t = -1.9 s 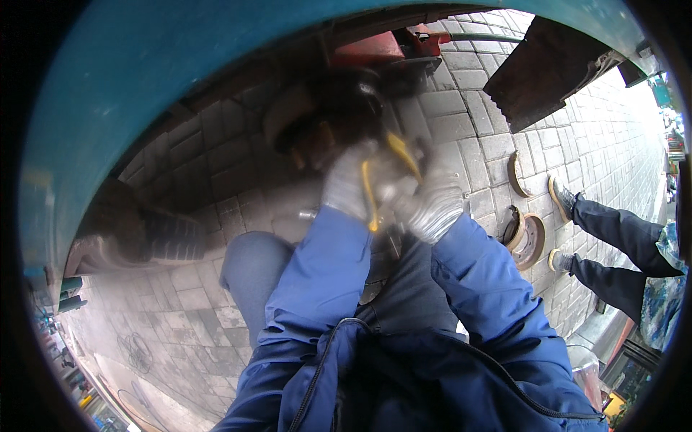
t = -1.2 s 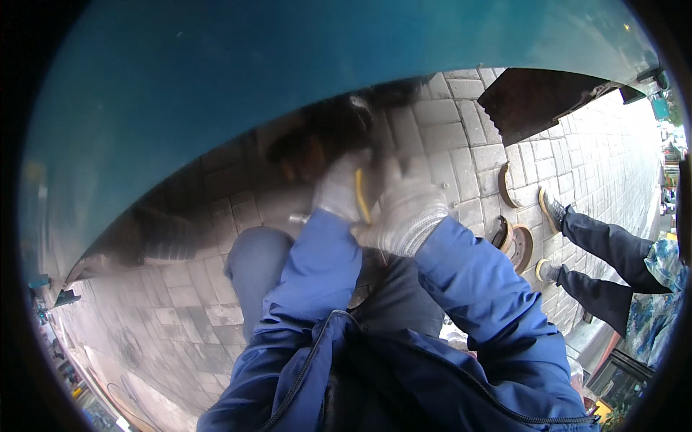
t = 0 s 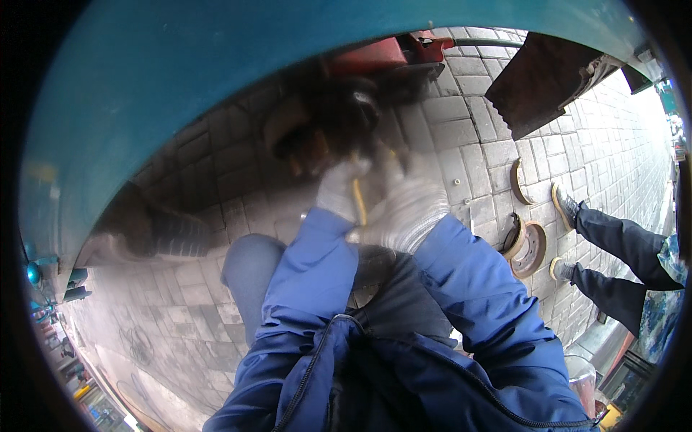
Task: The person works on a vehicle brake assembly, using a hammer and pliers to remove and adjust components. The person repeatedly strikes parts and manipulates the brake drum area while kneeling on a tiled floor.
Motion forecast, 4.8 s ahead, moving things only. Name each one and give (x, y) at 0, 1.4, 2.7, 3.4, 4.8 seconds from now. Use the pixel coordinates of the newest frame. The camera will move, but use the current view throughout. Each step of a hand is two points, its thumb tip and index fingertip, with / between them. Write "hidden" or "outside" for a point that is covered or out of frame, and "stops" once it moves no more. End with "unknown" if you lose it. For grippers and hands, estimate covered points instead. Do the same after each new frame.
yellow-handled pliers: (373, 171) (361, 160) (369, 158) (360, 164) (353, 164)
left hand: (362, 166)/(381, 147) (347, 157)/(360, 173) (354, 153)/(366, 170) (342, 156)/(346, 167) (334, 163)/(331, 159)
right hand: (359, 236)/(390, 143) (384, 168)/(375, 168) (388, 160)/(379, 154) (389, 198)/(362, 175) (360, 196)/(351, 169)

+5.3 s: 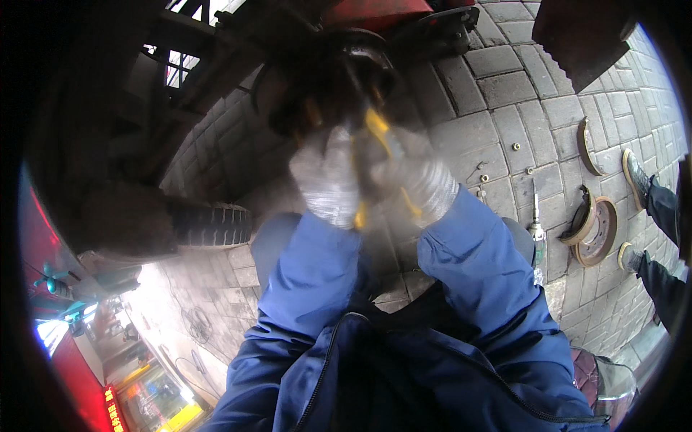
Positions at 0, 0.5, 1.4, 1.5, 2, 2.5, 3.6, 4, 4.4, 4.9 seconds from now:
yellow-handled pliers: (364, 132) (355, 137) (372, 139) (373, 137) (385, 142) (371, 143) (395, 134) (397, 136) (395, 136) (425, 134)
left hand: (339, 132)/(344, 127) (336, 154)/(330, 145) (354, 164)/(349, 149) (356, 160)/(351, 147) (369, 159)/(361, 146) (359, 173)/(348, 158) (393, 140)/(396, 126) (387, 137)/(394, 123) (381, 138)/(390, 126) (325, 71)/(289, 50)
right hand: (364, 172)/(359, 135) (380, 162)/(345, 132) (364, 163)/(371, 113) (365, 161)/(374, 111) (378, 174)/(369, 144) (375, 168)/(355, 144) (388, 149)/(375, 126) (391, 150)/(386, 115) (385, 152)/(377, 123) (423, 169)/(427, 144)

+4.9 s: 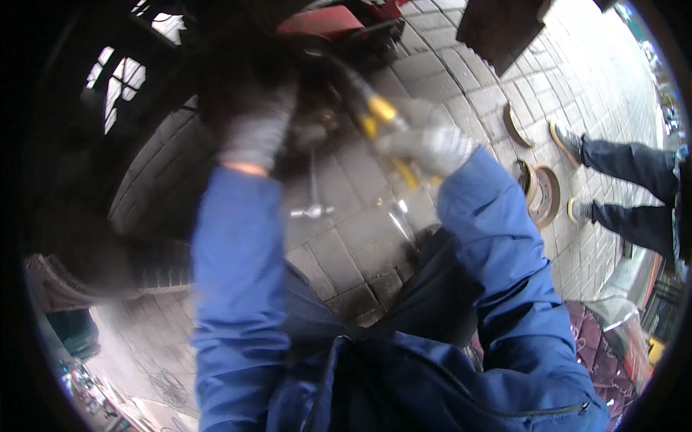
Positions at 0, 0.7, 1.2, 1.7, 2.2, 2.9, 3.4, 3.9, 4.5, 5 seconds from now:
yellow-handled pliers: (381, 121) (459, 209) hidden hidden hidden hidden hidden hidden hidden hidden
left hand: (287, 70)/(251, 52) (263, 58)/(235, 31) (244, 60)/(227, 37) (280, 136)/(292, 129) (270, 155)/(269, 143) (258, 156)/(261, 147) (234, 134)/(241, 127) (232, 134)/(237, 125) (241, 118)/(226, 108) (260, 77)/(234, 47)
right hand: (385, 151)/(382, 132) (442, 182)/(441, 164) (419, 158)/(420, 149) (283, 136)/(280, 121) (278, 125)/(275, 119) (296, 140)/(297, 120) (278, 115)/(285, 105) (262, 143)/(259, 123) (276, 66)/(279, 50) (283, 59)/(283, 44)

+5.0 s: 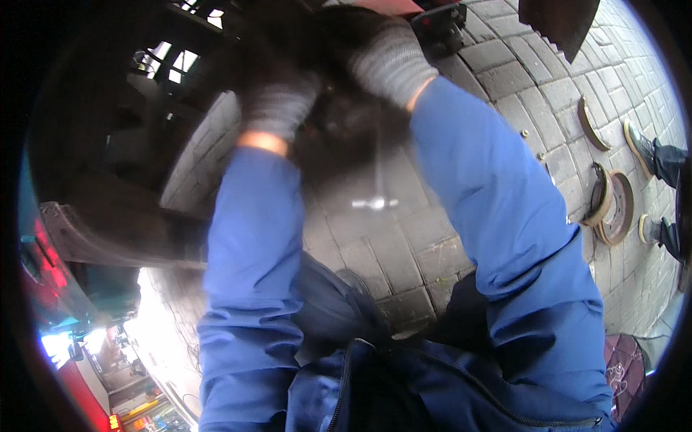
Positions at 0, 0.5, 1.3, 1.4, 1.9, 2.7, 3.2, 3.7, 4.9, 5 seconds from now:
screwdriver with red and black handle: hidden (473, 239) (379, 107) (358, 98) (310, 117) (301, 120) (290, 124) (303, 111) (314, 111) (313, 110)
left hand: (309, 55)/(279, 27) (308, 51)/(287, 36) (314, 56)/(305, 48) (314, 59)/(307, 50) (326, 63)/(319, 36) (299, 66)/(297, 49) (333, 93)/(341, 67) (335, 64)/(336, 26) (339, 45)/(332, 31) (339, 44)/(332, 32)
right hand: (327, 32)/(328, 20) (472, 235)/(475, 226) (384, 123)/(369, 80) (362, 106)/(356, 63) (316, 116)/(339, 102) (315, 116)/(340, 104) (300, 130)/(329, 108) (301, 110)/(303, 114) (307, 112)/(315, 123) (307, 113)/(315, 124)

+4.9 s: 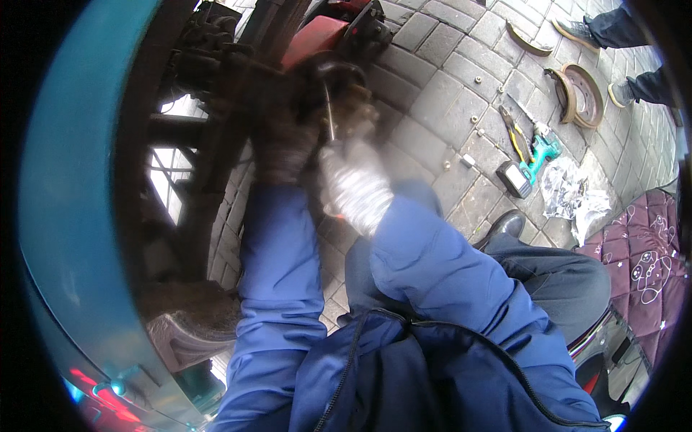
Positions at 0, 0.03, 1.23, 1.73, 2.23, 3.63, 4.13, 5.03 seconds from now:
screwdriver with red and black handle: (333, 149) (332, 148) (342, 147) (360, 139) (373, 135) (383, 99) (454, 83) (465, 167)
left hand: (322, 92)/(310, 83) (322, 91)/(310, 84) (318, 100)/(300, 87) (321, 97)/(301, 85) (326, 93)/(298, 82) (323, 114)/(281, 87) (286, 110)/(260, 105) (279, 108)/(264, 102)
right hand: (321, 152)/(327, 158) (320, 153)/(327, 159) (328, 153)/(337, 154) (347, 159)/(351, 150) (366, 156)/(352, 143) (396, 112)/(394, 106) (460, 88)/(450, 91) (471, 179)/(467, 175)

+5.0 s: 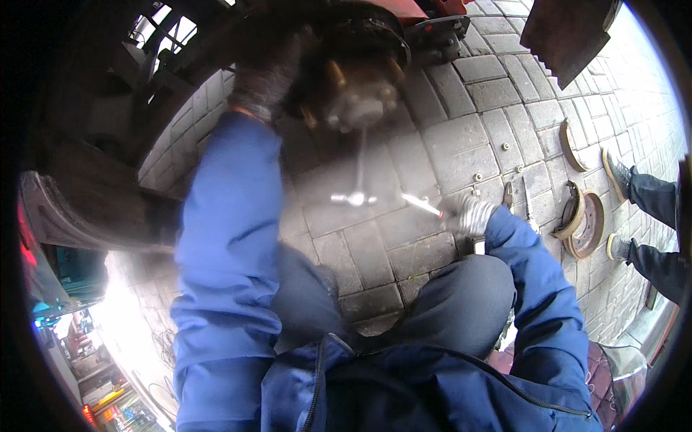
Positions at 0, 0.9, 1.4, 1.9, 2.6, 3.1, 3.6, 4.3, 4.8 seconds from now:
yellow-handled pliers: (508, 198) (512, 209) (509, 198) (463, 81) (386, 87) (384, 147) (369, 205) (400, 215) (392, 230)
screwdriver with red and black handle: (441, 214) hidden hidden hidden hidden (395, 298) stops
left hand: (306, 37)/(297, 23) (289, 25)/(275, 9) (274, 31)/(270, 15) (295, 40)/(283, 20) (307, 66)/(299, 27) (245, 59)/(258, 62) (271, 58)/(280, 51) (357, 107)/(376, 94) (364, 119)/(355, 110)
right hand: (441, 229)/(439, 222) (497, 233)/(516, 209) (484, 214)/(487, 195) (430, 123)/(440, 77) (382, 116)/(406, 78) (406, 178)/(416, 124) (397, 216)/(398, 193) (418, 241)/(427, 218) (414, 255)/(425, 234)

